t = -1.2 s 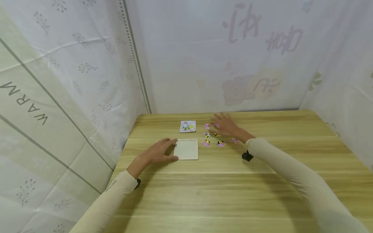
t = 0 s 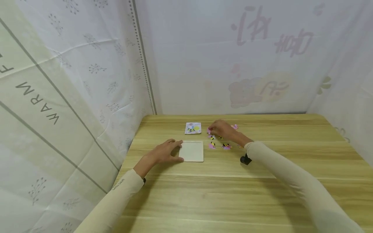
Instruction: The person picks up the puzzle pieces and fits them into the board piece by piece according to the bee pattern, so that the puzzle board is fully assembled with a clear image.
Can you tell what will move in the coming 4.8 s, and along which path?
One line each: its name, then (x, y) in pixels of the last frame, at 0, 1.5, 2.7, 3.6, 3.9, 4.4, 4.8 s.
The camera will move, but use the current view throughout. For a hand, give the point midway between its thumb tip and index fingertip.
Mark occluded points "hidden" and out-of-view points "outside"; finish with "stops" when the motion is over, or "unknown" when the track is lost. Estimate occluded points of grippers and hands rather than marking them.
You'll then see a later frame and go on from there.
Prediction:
pink corner puzzle piece with red flower part: (209, 132) (187, 146) stops
pink edge puzzle piece: (223, 128) (223, 128) (223, 128) (223, 127) (222, 128) (216, 130) (211, 133)
right hand: (206, 132) (183, 147) (193, 140) (215, 129) (217, 129) (211, 132) (207, 134)

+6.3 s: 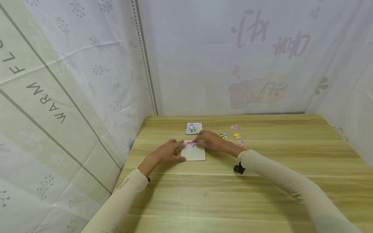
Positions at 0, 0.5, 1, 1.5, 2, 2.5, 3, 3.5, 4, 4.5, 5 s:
pink corner puzzle piece with yellow tab: (235, 127) (235, 127) (235, 127) (235, 127) (235, 127) (235, 127) (235, 126) (235, 126) (233, 127) (230, 129) (224, 130)
right hand: (191, 144) (189, 146) (188, 146) (189, 146) (198, 139) (211, 133) (221, 128) (230, 126) (229, 128) (227, 129) (221, 131)

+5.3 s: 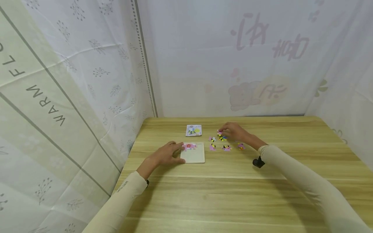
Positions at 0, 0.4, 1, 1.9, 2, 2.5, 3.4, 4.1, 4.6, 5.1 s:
pink corner puzzle piece with yellow tab: (220, 134) (216, 136) (209, 140) (200, 146) stops
right hand: (217, 133) (213, 136) (206, 142) (197, 147) (196, 148) (194, 148) (194, 148) (197, 145) (206, 140) (206, 140)

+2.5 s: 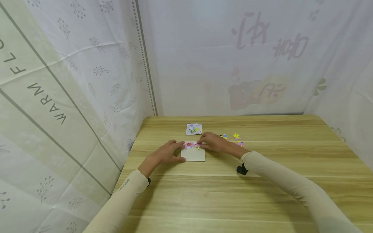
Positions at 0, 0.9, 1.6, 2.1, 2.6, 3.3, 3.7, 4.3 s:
bee head puzzle piece: hidden hidden hidden (212, 137) (211, 137) (204, 140) (197, 143) (188, 149)
right hand: (195, 146) (194, 147) (198, 143) (206, 139) (206, 138) (199, 142) (192, 145) (184, 150)

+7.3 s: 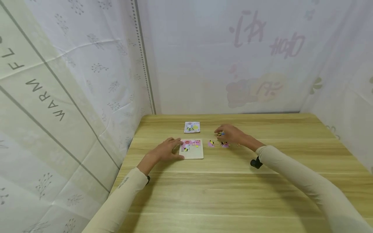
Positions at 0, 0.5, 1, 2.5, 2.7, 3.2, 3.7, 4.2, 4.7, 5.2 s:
striped bee body puzzle piece with blue wing: (220, 134) (222, 135) (218, 136) (205, 141) (202, 142) (195, 147) (191, 149) stops
right hand: (213, 136) (219, 136) (215, 135) (203, 140) (200, 142) (193, 147) (188, 150) (187, 150) (188, 150) (198, 143)

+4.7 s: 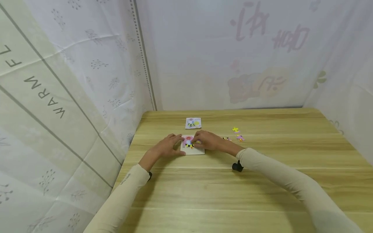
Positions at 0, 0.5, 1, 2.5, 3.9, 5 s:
yellow puzzle piece: (235, 129) (235, 129) hidden (226, 131) (205, 141) (198, 144)
right hand: (190, 146) (200, 139) (212, 132) (224, 131) (204, 141) (195, 145)

